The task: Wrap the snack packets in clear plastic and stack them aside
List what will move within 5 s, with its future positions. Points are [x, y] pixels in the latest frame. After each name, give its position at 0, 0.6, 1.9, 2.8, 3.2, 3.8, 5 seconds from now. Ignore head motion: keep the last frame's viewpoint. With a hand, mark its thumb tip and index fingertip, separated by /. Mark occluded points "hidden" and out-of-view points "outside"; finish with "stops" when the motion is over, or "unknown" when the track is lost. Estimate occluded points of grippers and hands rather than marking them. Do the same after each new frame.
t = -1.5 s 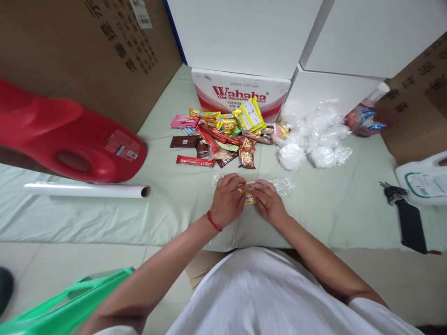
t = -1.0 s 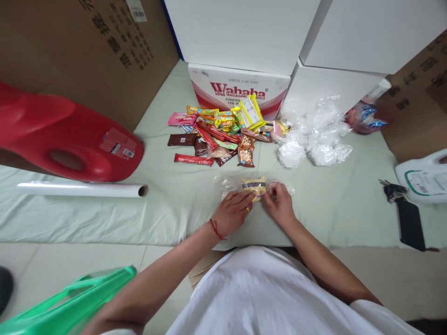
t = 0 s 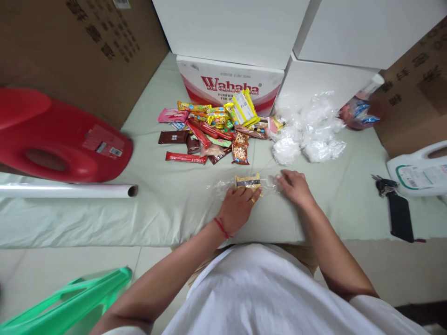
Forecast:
yellow snack packet with dark stripe: [248, 183] [247, 184] [242, 190] [241, 189] [239, 187] [242, 180] [253, 195]
clear plastic wrap sheet: [258, 184] [237, 184] [229, 189] [228, 188] [227, 189] [240, 178] [253, 195]
left hand: [249, 200]/[260, 190] [251, 202]/[257, 196] [225, 197]/[219, 201] [225, 191]/[218, 189] [212, 181]/[214, 188] [250, 188]/[257, 187] [252, 202]/[258, 183]
right hand: [278, 177]/[281, 175] [254, 173]/[258, 178] [244, 184]/[237, 184] [243, 184]/[237, 184] [243, 187]/[234, 185] [248, 193]/[240, 171] [263, 203]/[252, 183]

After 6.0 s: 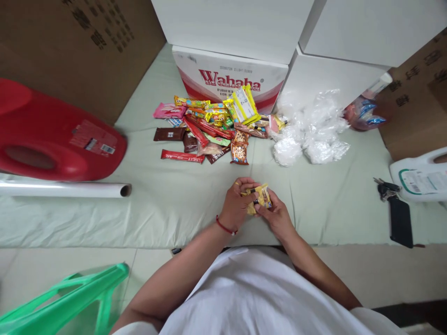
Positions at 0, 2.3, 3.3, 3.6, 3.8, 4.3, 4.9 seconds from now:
yellow snack packet with dark stripe: [258, 198] [373, 107] stops
clear plastic wrap sheet: [319, 152] [319, 152] [324, 148] [285, 193] [281, 197] [274, 191] [262, 194]
left hand: [261, 194]/[251, 183] [199, 209]/[202, 206] [204, 216]/[209, 213] [264, 214]/[261, 205] [291, 219]/[274, 196] [255, 192]/[249, 196] [261, 197]/[256, 198]

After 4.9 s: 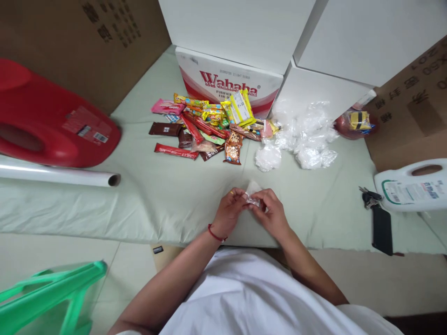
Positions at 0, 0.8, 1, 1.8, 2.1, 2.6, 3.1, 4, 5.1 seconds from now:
clear plastic wrap sheet: [252, 194] [252, 194] [253, 194] [258, 208] [254, 207] [248, 196] [240, 203] [249, 198] [247, 210]
left hand: [250, 195]/[245, 196] [252, 203]/[250, 202] [253, 202]/[252, 202] [240, 205]/[239, 205] [236, 197]/[235, 197] [235, 187]/[243, 201] [233, 200]/[230, 198] [246, 199]/[241, 203] [237, 211]/[230, 220]
right hand: [253, 205]/[252, 198] [252, 206]/[251, 201] [255, 201]/[254, 204] [268, 198]/[263, 192] [261, 202]/[262, 204] [263, 209]/[256, 208] [280, 198]/[278, 197] [260, 200]/[257, 201] [271, 185]/[261, 190]

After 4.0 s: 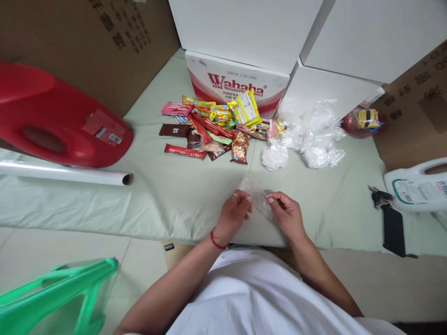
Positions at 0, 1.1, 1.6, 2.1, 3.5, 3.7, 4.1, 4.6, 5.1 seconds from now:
clear plastic wrap sheet: [256, 196] [255, 209] [255, 206] [256, 208] [244, 205] [243, 208] [259, 202] [260, 201] [265, 197]
left hand: [254, 198]/[248, 201] [246, 209]/[239, 217] [233, 204]/[223, 195] [238, 188]/[234, 197] unknown
right hand: [268, 198]/[265, 199] [279, 184]/[268, 189] [269, 199]/[271, 196] [275, 196]/[275, 197] [267, 197]/[267, 195] [263, 198]/[263, 195] [296, 191]/[297, 193] [305, 191]/[308, 194] [232, 206]/[229, 198]

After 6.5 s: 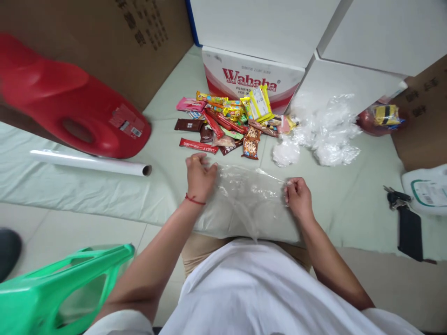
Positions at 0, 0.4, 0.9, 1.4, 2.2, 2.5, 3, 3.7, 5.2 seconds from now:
brown snack packet: [251, 143] [251, 143] [251, 143] [251, 143] [252, 141] [251, 138] [250, 131] [252, 187] [258, 189]
left hand: [214, 165]/[205, 155] [225, 229]/[244, 223] [228, 201]/[236, 200] [232, 189]/[236, 175] [228, 179]/[232, 165] stops
right hand: [286, 179]/[289, 183] [290, 177]/[291, 181] [288, 174]/[287, 176] [284, 172]/[280, 165] [249, 154]/[258, 140] [245, 146]/[262, 137] [243, 133]/[258, 129] [260, 195]/[242, 176] [292, 223]/[284, 211]

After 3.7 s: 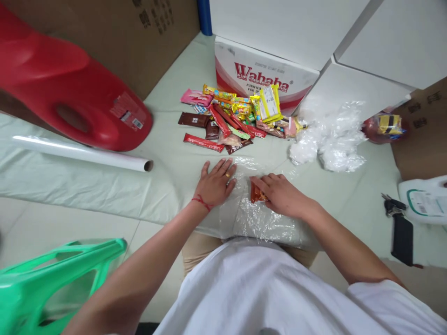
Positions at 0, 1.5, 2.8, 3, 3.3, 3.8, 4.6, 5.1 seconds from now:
clear plastic wrap sheet: [258, 203] [262, 200] [262, 184] [261, 184] [266, 179] [263, 179] [266, 191] [263, 191]
brown snack packet: [259, 191] [265, 192] [265, 192] [265, 192] [269, 193] [267, 191] [259, 193] [257, 196]
right hand: [266, 198]/[249, 178] [298, 229]/[291, 217] [296, 180]/[301, 192] [296, 181]/[302, 193] [290, 163]/[287, 162] [267, 162]/[266, 163] [268, 201]/[259, 200] [264, 213]/[258, 208]

